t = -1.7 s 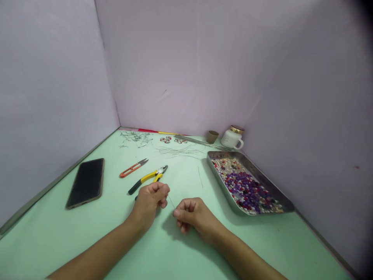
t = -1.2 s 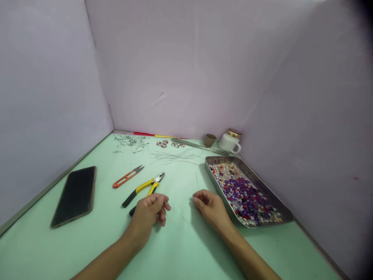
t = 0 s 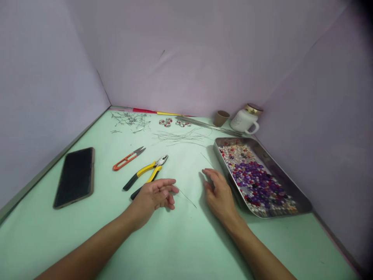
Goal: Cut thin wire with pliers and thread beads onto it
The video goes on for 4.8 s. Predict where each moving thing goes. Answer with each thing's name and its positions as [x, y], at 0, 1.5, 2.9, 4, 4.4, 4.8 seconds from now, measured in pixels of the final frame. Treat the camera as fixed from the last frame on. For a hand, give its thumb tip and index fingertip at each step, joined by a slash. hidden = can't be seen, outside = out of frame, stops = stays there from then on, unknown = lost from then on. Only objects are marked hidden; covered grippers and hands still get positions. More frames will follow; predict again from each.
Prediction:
yellow and black pliers: [149, 172] [151, 171] [176, 189] [154, 168] [148, 163] [148, 162]
thin wire with hooked end: [186, 198] [186, 195] [198, 187] [196, 185] [192, 187] [192, 187]
left hand: [171, 192]/[176, 183] [151, 183]/[146, 181] [170, 207]/[173, 183] [149, 179]/[150, 165] [146, 176]/[150, 168] [147, 176]/[150, 170]
right hand: [207, 182]/[202, 171] [203, 199]/[201, 204] [207, 199]/[200, 198] [203, 192]/[197, 191] [211, 163]/[207, 164] [199, 124]/[197, 125]

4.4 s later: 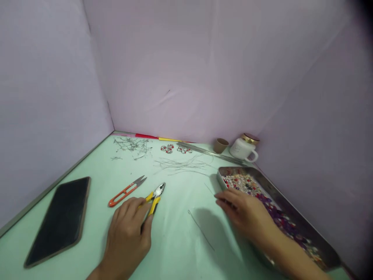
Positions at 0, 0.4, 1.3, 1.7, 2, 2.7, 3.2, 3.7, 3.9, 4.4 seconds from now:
yellow and black pliers: [153, 202] [152, 200] [151, 200] [149, 226] [148, 255] [148, 255] [148, 255] [148, 255] [147, 231] [147, 251]
thin wire with hooked end: [201, 230] [201, 230] [201, 230] [201, 230] [201, 230] [201, 230] [201, 230] [197, 232] [194, 226] [200, 229]
thin wire piece: hidden hidden [201, 128] [203, 176] [188, 253] [187, 263] [158, 232] [167, 223] [190, 217] [190, 217]
left hand: [148, 216]/[152, 205] [148, 216]/[152, 208] [148, 216]/[152, 210] [156, 233]/[163, 221] [182, 255]/[186, 246] [179, 252]/[178, 252] [152, 221]/[150, 228] [160, 226]/[158, 229] [148, 229]/[148, 215] [141, 260]/[155, 244]
right hand: [220, 201]/[215, 201] [202, 153]/[200, 154] [202, 130]/[201, 130] [207, 172]/[209, 173] [199, 241]/[201, 237] [199, 257]/[198, 253] [225, 235]/[226, 217] [192, 256]/[190, 260] [196, 242]/[192, 239] [207, 228]/[204, 225]

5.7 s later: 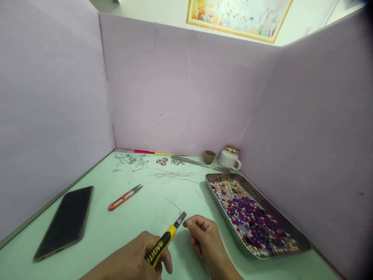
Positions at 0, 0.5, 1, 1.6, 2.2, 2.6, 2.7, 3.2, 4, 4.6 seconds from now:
yellow and black pliers: [164, 241] [156, 227] [163, 234] [161, 236] [162, 238] [163, 234] [163, 236] [156, 227] [165, 247] [155, 235]
thin wire with hooked end: [186, 224] [184, 218] [188, 221] [188, 216] [185, 221] [186, 219] [187, 220] [185, 221] [187, 224] [185, 221]
left hand: outside/[166, 272] [141, 270]/[154, 250] [143, 276]/[155, 259] [147, 273]/[159, 254] [135, 277]/[158, 260] [142, 277]/[156, 254] [142, 276]/[157, 253] [141, 258]/[156, 237] outside/[159, 259] [140, 266]/[151, 244]
right hand: [186, 217]/[186, 227] [188, 215]/[187, 225] [191, 211]/[187, 224] [187, 216]/[188, 223] [185, 218]/[186, 227] [187, 218]/[186, 223] [188, 219]/[186, 223] [187, 221]/[186, 227] [184, 226]/[187, 232] [186, 225]/[187, 229]

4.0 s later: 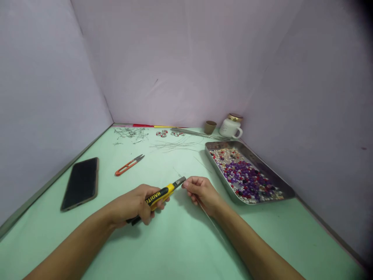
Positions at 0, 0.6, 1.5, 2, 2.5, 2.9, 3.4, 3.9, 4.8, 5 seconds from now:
yellow and black pliers: [161, 195] [152, 187] [157, 189] [155, 188] [160, 193] [157, 188] [155, 188] [151, 184] [151, 202] [152, 202]
left hand: [147, 221]/[161, 207] [145, 212]/[153, 197] [147, 214]/[153, 201] [147, 210]/[159, 199] [148, 216]/[158, 207] [147, 212]/[160, 201] [145, 212]/[157, 200] [144, 205]/[157, 191] [135, 231]/[143, 213] [137, 230]/[150, 215]
right hand: [182, 183]/[185, 188] [184, 183]/[185, 186] [185, 183]/[184, 187] [184, 183]/[185, 188] [182, 183]/[186, 187] [183, 182]/[185, 187] [182, 183]/[184, 188] [183, 185]/[185, 189] [187, 190]/[187, 193] [188, 189]/[191, 192]

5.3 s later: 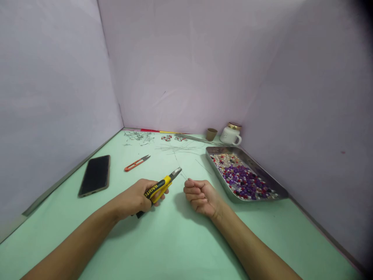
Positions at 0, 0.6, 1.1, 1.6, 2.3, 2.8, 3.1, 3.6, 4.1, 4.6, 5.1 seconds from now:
yellow and black pliers: [160, 187] [161, 189] [160, 188] [161, 188] [154, 183] [156, 187] [138, 170] [155, 187] [157, 188] [155, 184] [158, 187]
left hand: [148, 209]/[163, 198] [152, 207]/[160, 199] [150, 210]/[161, 198] [152, 207]/[163, 198] [147, 202]/[158, 190] [147, 204]/[157, 193] [135, 188]/[147, 175] [147, 205]/[155, 197] [148, 206]/[153, 199] [147, 205]/[155, 194] [149, 206]/[157, 199]
right hand: [188, 182]/[194, 186] [183, 180]/[189, 186] [185, 180]/[189, 184] [183, 181]/[189, 186] stops

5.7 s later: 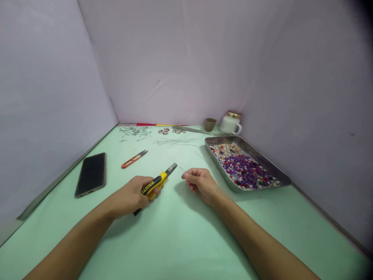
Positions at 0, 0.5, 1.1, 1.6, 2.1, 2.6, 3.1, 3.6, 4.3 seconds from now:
yellow and black pliers: [156, 184] [155, 184] [158, 185] [154, 180] [157, 185] [157, 185] [158, 186] [153, 182] [143, 194]
left hand: [145, 203]/[153, 195] [147, 204]/[156, 196] [146, 205]/[153, 199] [146, 201]/[158, 190] [147, 205]/[155, 198] [149, 207]/[157, 198] [148, 205]/[159, 198] [141, 202]/[154, 196] [121, 223]/[127, 210]
right hand: [183, 175]/[185, 179] [182, 176]/[183, 179] [184, 177]/[183, 179] [183, 175]/[184, 179] [183, 175]/[185, 179] [183, 174]/[184, 179] [182, 174]/[183, 180] [188, 168]/[185, 170] [219, 166]/[217, 158]

